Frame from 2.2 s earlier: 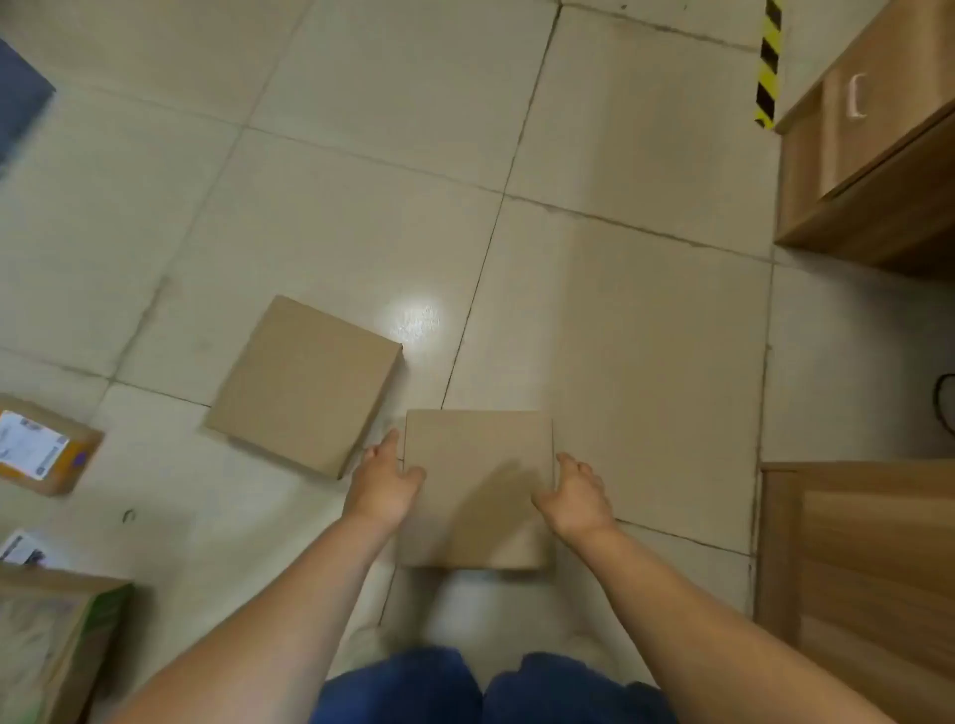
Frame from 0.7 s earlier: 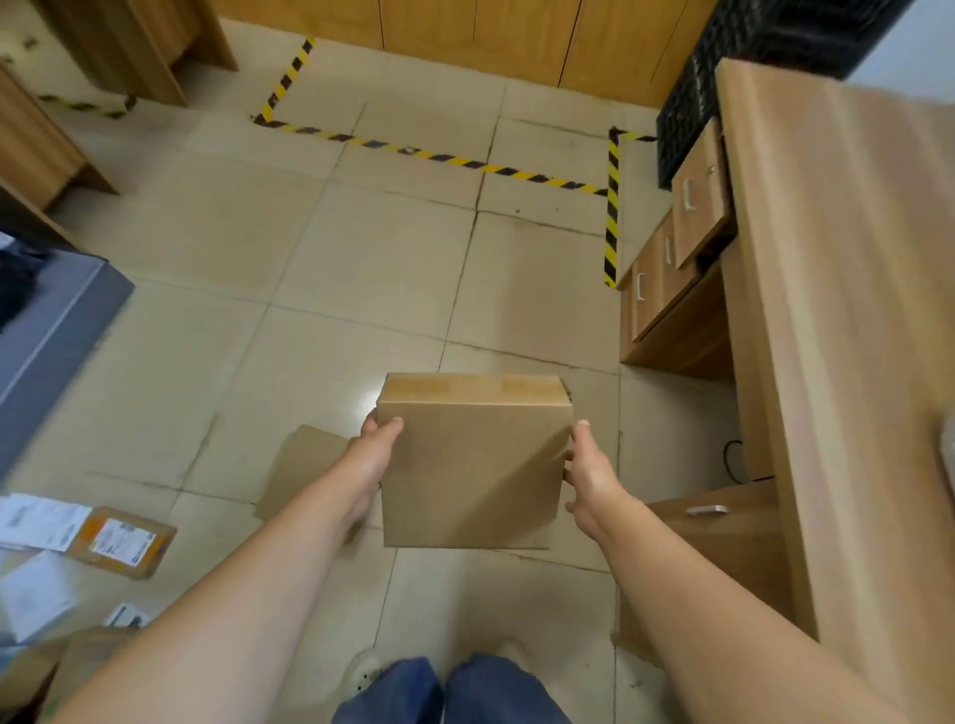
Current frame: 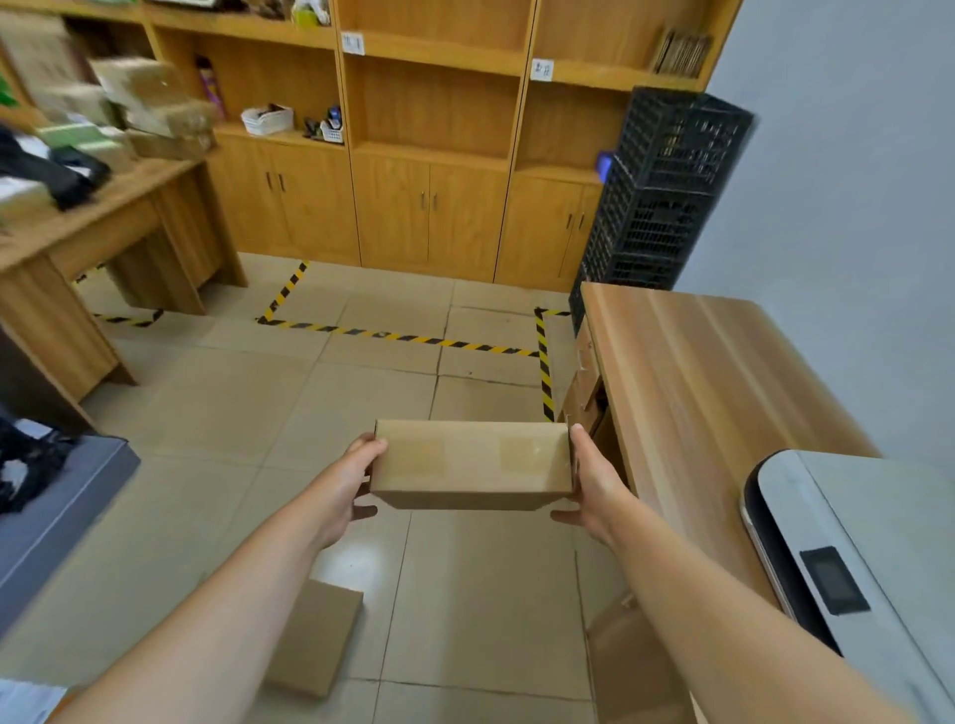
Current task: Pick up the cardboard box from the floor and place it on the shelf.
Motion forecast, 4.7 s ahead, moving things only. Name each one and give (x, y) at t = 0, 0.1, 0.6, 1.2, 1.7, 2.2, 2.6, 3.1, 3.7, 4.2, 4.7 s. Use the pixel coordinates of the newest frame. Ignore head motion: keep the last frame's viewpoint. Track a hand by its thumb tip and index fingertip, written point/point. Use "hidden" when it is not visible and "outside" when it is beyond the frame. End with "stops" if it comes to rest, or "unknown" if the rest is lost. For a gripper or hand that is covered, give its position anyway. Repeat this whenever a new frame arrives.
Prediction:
cardboard box labeled 菏泽: (472, 464) (474, 463) (465, 433) (466, 367) (487, 400) (524, 410) (527, 314) (539, 264) (500, 173) (483, 134) (453, 101)
left hand: (380, 440)/(386, 437) (378, 425)/(388, 436) (368, 429)/(373, 426) (364, 445)/(350, 381) (397, 375)/(360, 307) (447, 401)/(414, 338) (459, 333)/(419, 315) (485, 288)/(459, 272) (462, 198)/(451, 176) (455, 158)/(433, 131) (437, 128)/(407, 97)
right hand: (572, 427)/(553, 444) (576, 422)/(551, 443) (555, 433)/(557, 431) (548, 408)/(556, 396) (585, 376)/(574, 332) (610, 350)/(589, 317) (614, 328)/(648, 285) (590, 295)/(617, 257) (535, 196)/(560, 176) (510, 161)/(528, 141) (478, 123)/(492, 108)

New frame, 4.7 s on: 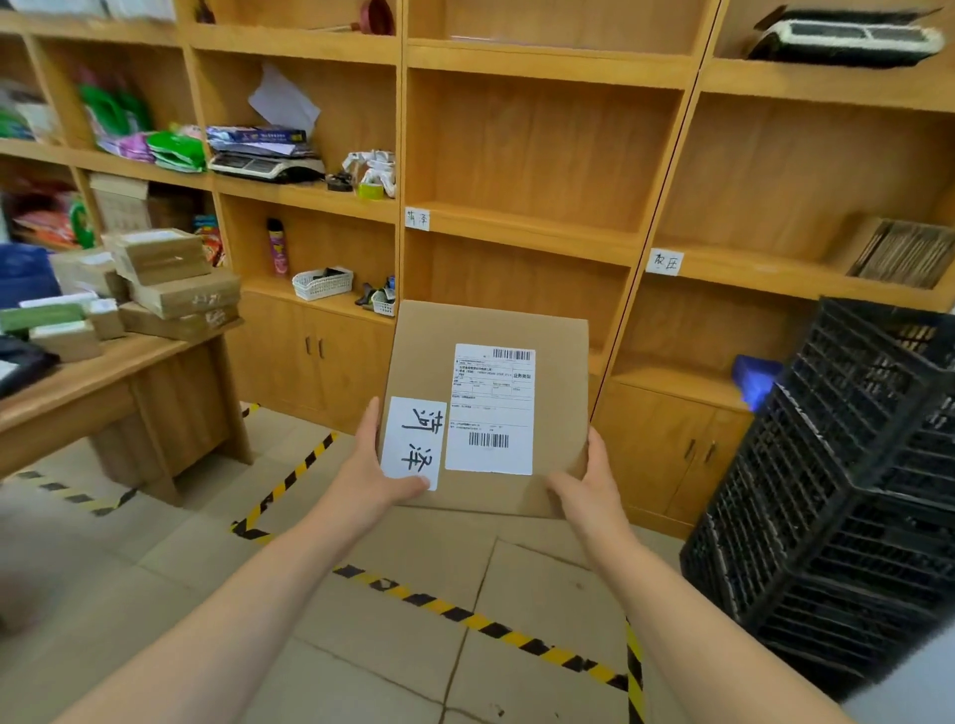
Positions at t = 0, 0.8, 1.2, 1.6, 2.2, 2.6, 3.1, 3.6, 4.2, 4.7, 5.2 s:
cardboard box labeled 菏泽: (485, 408) (442, 289) (435, 259) (441, 229) (446, 188) (438, 170) (439, 175) (439, 184) stops
left hand: (430, 478)/(376, 395) (405, 327)/(394, 276) (409, 289)/(397, 249) (422, 253)/(411, 222) (430, 216)/(424, 187) (421, 195)/(419, 172) (424, 200)/(426, 178) (426, 197)/(428, 181) (425, 192)/(428, 176) (426, 192)/(432, 179) (459, 217)/(467, 208)
right hand: (540, 465)/(579, 418) (468, 321)/(497, 292) (460, 284)/(477, 262) (467, 247)/(477, 227) (456, 215)/(473, 193) (437, 204)/(462, 177) (443, 197)/(461, 177) (447, 193)/(457, 182) (447, 192)/(457, 182) (449, 196)/(458, 181) (474, 218)/(483, 204)

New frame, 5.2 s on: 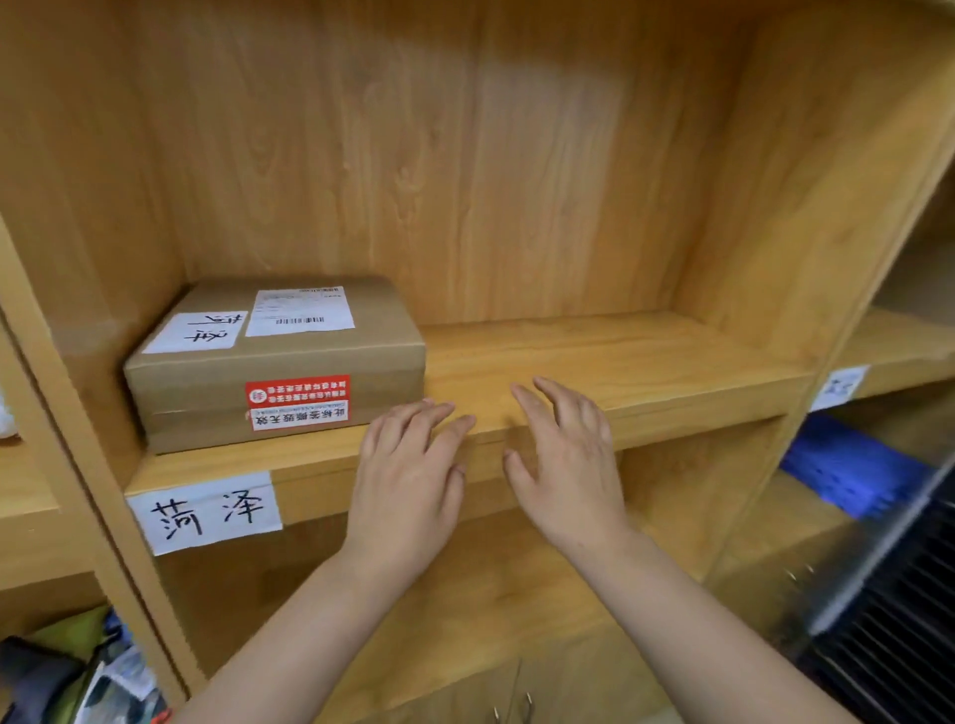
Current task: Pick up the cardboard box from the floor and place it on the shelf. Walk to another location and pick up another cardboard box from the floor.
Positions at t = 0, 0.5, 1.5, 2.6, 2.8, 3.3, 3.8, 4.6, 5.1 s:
left hand: (455, 470)/(465, 423) (849, 583)/(867, 537) unknown
right hand: (509, 453)/(519, 390) (918, 615)/(927, 542) unknown

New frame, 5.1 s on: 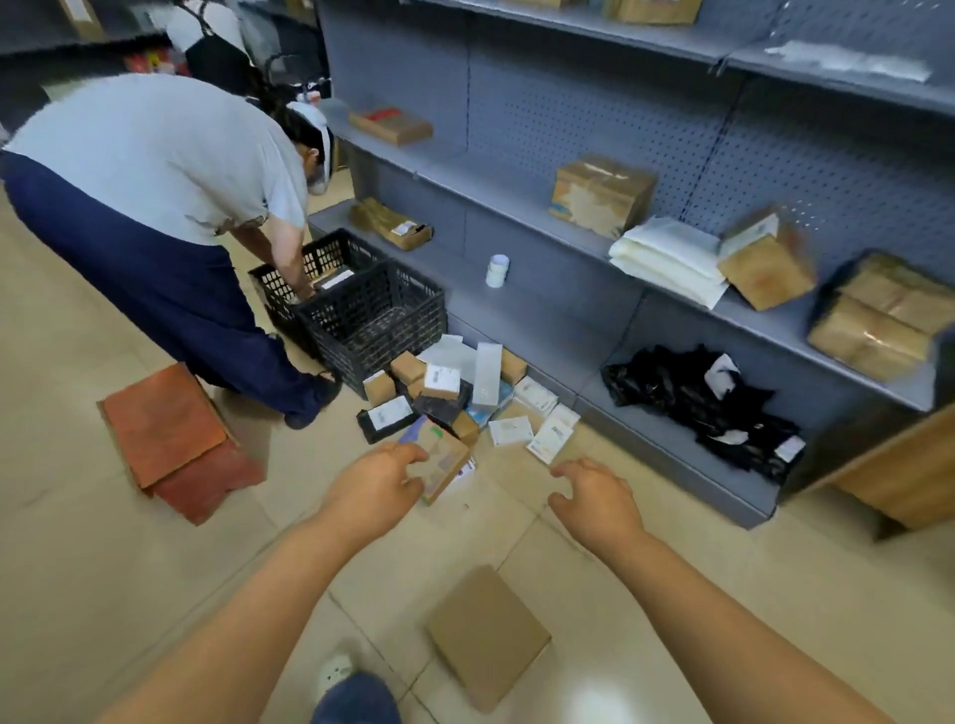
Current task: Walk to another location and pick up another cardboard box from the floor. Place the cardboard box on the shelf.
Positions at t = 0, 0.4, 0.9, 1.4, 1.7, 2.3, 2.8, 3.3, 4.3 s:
cardboard box labeled 枣庄: (486, 636) (486, 636) (486, 636) (486, 636) (481, 637) (496, 618) (542, 575) (630, 576) (789, 700)
left hand: (417, 475)/(425, 449) (418, 443)/(432, 432) (439, 546)/(449, 536) (451, 586)/(458, 577) (457, 599)/(463, 586) (468, 587)/(478, 574) (502, 521)/(516, 499) (575, 488)/(586, 454) (735, 515)/(729, 551)
right hand: (553, 492)/(551, 466) (514, 518)/(528, 505) (515, 616)/(525, 607) (504, 654)/(521, 644) (507, 665)/(526, 657) (510, 642)/(532, 644) (592, 595)/(619, 623) (778, 639)/(746, 640) outside

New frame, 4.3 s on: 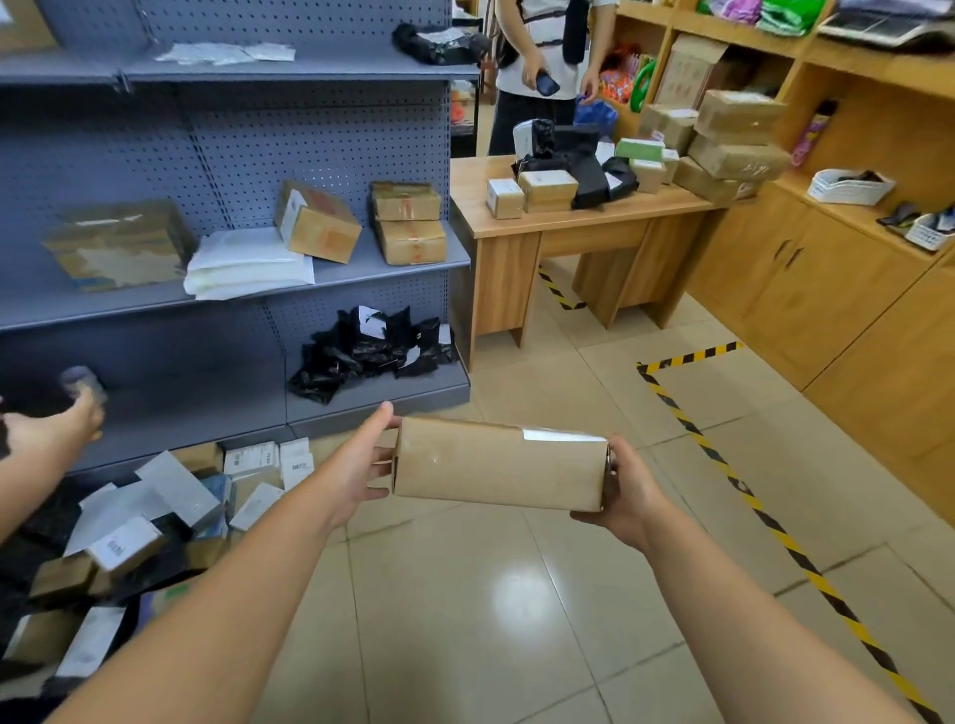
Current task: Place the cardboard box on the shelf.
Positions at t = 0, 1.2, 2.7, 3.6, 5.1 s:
cardboard box labeled 枣庄: (501, 464) (558, 385) (711, 462) outside outside
left hand: (392, 403)/(412, 425) (469, 342)/(467, 301) (618, 442)/(626, 396) outside outside
right hand: (594, 443)/(576, 460) (688, 435)/(687, 407) (690, 567)/(865, 588) outside outside

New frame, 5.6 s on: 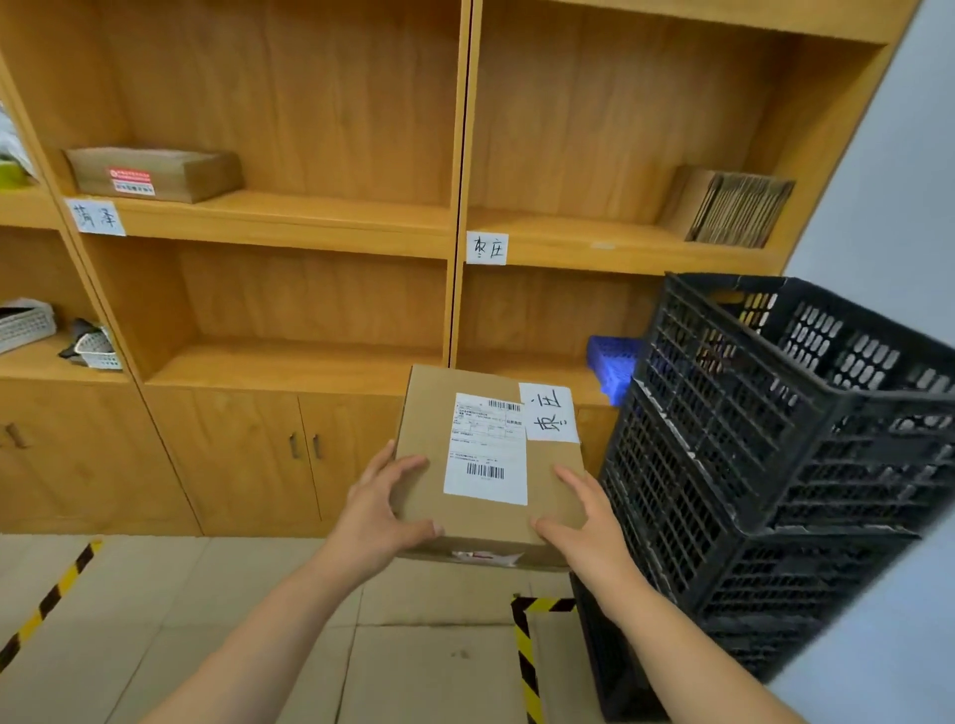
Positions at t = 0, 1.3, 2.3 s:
cardboard box labeled 枣庄: (486, 464) (527, 201) (534, 194)
left hand: (443, 530)/(426, 455) (501, 246)/(494, 205) (513, 198)/(515, 196)
right hand: (533, 520)/(550, 462) (549, 237)/(564, 204) (560, 192)/(559, 195)

